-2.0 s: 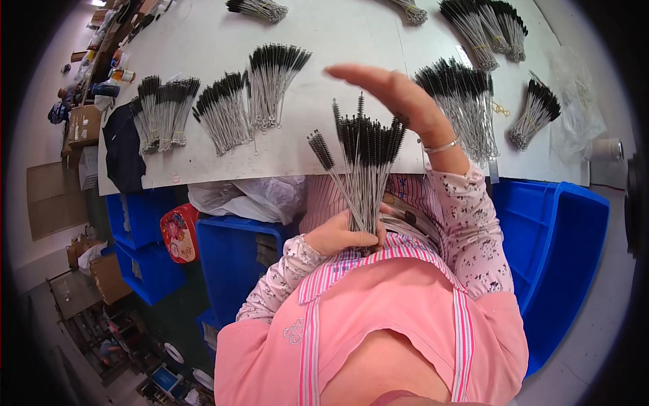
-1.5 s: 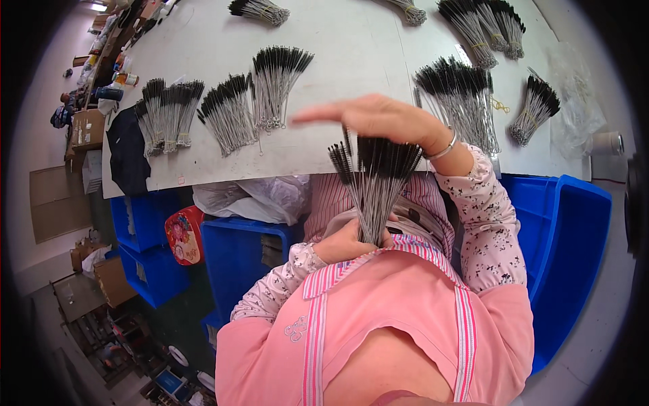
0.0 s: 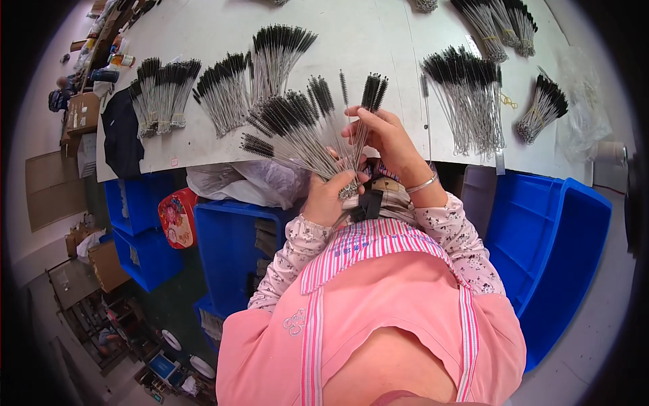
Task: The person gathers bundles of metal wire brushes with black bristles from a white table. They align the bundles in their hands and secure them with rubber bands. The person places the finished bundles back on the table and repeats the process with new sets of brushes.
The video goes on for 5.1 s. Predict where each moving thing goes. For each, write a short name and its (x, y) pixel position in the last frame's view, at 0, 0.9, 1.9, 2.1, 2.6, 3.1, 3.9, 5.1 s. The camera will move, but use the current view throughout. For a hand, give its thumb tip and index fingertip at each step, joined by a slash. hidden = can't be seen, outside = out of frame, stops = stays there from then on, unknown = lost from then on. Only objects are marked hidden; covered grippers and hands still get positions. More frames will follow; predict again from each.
bundle of black-bristled wire brushes: (314, 140) (320, 138) (351, 145) (372, 159) (358, 134) (357, 6) (355, 5) (350, 9)
bundle of black-bristled wire brushes: (276, 61) (276, 61) (276, 61) (276, 61) (276, 61) (276, 61) (287, 56) (349, 163)
left hand: (351, 171)/(346, 153) (351, 166)/(347, 153) (367, 195)/(375, 174) (367, 226)/(396, 208) (325, 170)/(378, 187) (313, 152)/(315, 140) (290, 72)/(271, 61) (347, 163)/(369, 150)
right hand: (360, 110)/(349, 116) (362, 108)/(344, 110) (355, 136)/(337, 131) (390, 143)/(329, 144) (338, 135)/(336, 124) (344, 16)/outside (347, 16)/outside (323, 122)/(319, 117)

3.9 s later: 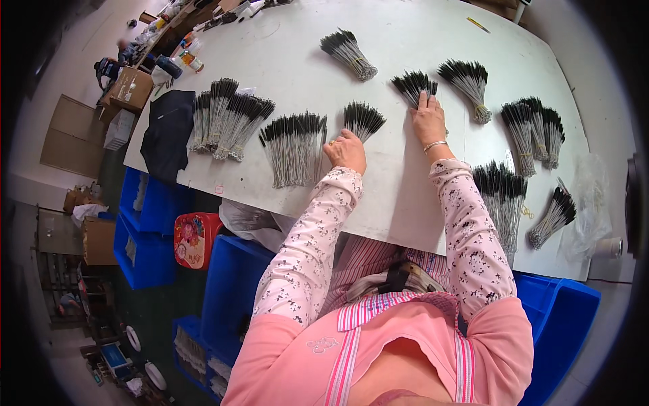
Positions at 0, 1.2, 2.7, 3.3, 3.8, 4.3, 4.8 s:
bundle of black-bristled wire brushes: (356, 132) (394, 249) (401, 201) (379, 197) (373, 194) stops
left hand: (354, 147)/(340, 131) (394, 249)/(412, 241) (401, 253)/(401, 247) (390, 239)/(387, 219) (385, 235)/(374, 215) (386, 231)/(375, 214) (381, 227)/(369, 215)
right hand: (413, 108)/(424, 92) (380, 208)/(374, 200) (399, 208)/(398, 204) (402, 200)/(395, 199) (394, 200)/(393, 201) stops

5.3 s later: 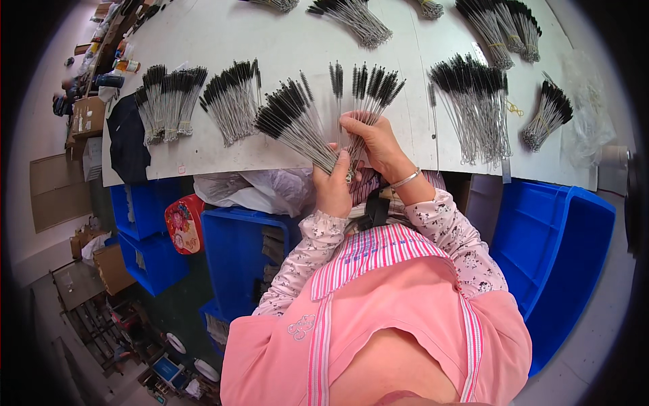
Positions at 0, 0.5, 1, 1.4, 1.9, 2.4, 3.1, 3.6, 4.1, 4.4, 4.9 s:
bundle of black-bristled wire brushes: (327, 122) (337, 118) (340, 115) (341, 117) (341, 118) (342, 119) (340, 124) (341, 121) (349, 118) (351, 120) (340, 113)
left hand: (345, 154)/(336, 145) (355, 159)/(353, 143) (357, 158)/(345, 137) (353, 154)/(336, 130) (353, 157)/(337, 132) (356, 160)/(344, 135) (352, 157)/(339, 136) (361, 159)/(351, 143) (360, 156)/(355, 139) (354, 152)/(348, 136) (365, 158)/(348, 142)
right hand: (345, 119)/(344, 119) (346, 118)/(348, 111) (346, 119)/(342, 115) (355, 112)/(347, 112) (355, 115)/(349, 113) (360, 116)/(348, 122) (350, 120)/(348, 121) (350, 120)/(348, 116) (356, 118)/(353, 114) (358, 118)/(355, 113) (351, 117)/(346, 112)

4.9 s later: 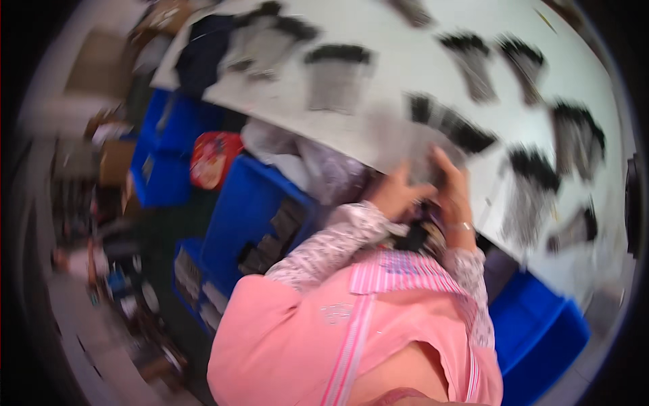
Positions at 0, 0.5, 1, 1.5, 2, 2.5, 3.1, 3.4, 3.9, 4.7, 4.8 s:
bundle of black-bristled wire brushes: (429, 142) (441, 137) (437, 136) (442, 137) (446, 143) (448, 153) (448, 153) (451, 153) (448, 154) (446, 163) (447, 159)
left hand: (430, 190)/(421, 169) (442, 181)/(419, 154) (441, 179)/(415, 153) (443, 186)/(417, 155) (441, 186)/(429, 158) (442, 190)/(431, 163) (438, 191)/(424, 165) (438, 191)/(421, 167) (437, 193)/(430, 171) (438, 203)/(436, 204) (435, 201)/(438, 201)
right hand: (437, 150)/(431, 143) (445, 140)/(437, 137) (447, 137)/(437, 135) (453, 144)/(442, 139) (456, 149)/(451, 137) (457, 156)/(451, 144) (455, 157)/(445, 144) (453, 158)/(446, 149) (448, 154)/(443, 148) (456, 150)/(434, 140) (440, 150)/(435, 135)

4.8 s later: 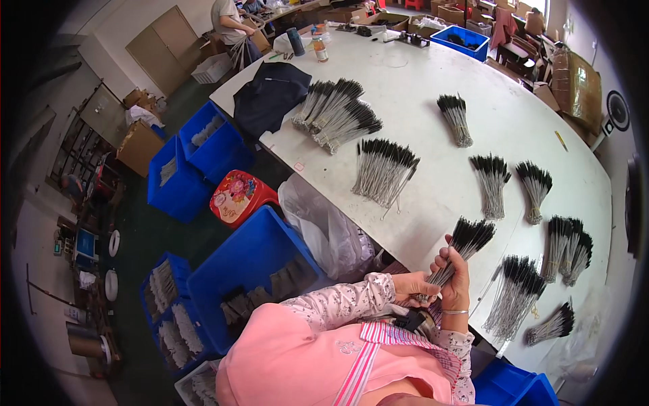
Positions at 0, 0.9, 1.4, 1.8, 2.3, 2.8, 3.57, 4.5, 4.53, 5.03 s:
bundle of black-bristled wire brushes: (454, 257) (431, 241) (433, 243) (434, 240) (433, 238) (429, 236) (420, 235) (439, 243) stops
left hand: (439, 288)/(439, 290) (427, 277)/(431, 269) (429, 277)/(434, 266) (427, 272)/(431, 263) (429, 271)/(433, 262) (426, 269)/(430, 260) (424, 266)/(426, 251) (433, 272)/(437, 266) (433, 272)/(437, 263) (430, 274)/(432, 247)
right hand: (451, 249)/(448, 237) (448, 244)/(442, 242) (437, 244)/(441, 243) (446, 243)/(447, 241) (447, 243)/(446, 244) (452, 242)/(448, 247) stops

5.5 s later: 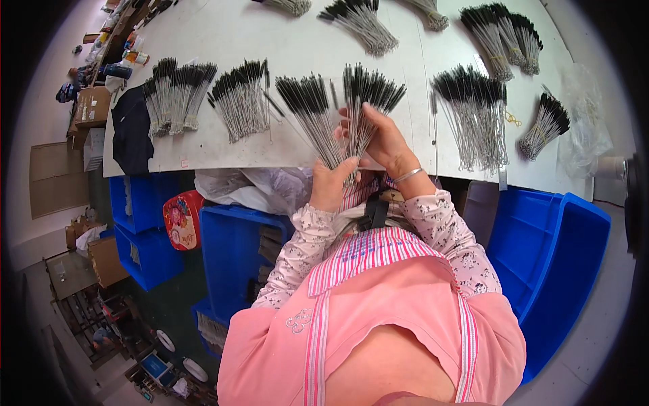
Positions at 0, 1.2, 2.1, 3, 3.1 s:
bundle of black-bristled wire brushes: (364, 24) (360, 18) (355, 95) (373, 150) (373, 151)
bundle of black-bristled wire brushes: (338, 120) (353, 23) (352, 98) (369, 152) (368, 153)
left hand: (355, 162)/(352, 144) (338, 165)/(352, 158) (374, 157)/(363, 114) (394, 175)/(399, 169) (394, 176)/(398, 170)
right hand: (362, 111)/(345, 114) (343, 24)/(372, 9) (370, 118)/(381, 84) (398, 184)/(404, 182) (401, 181)/(402, 184)

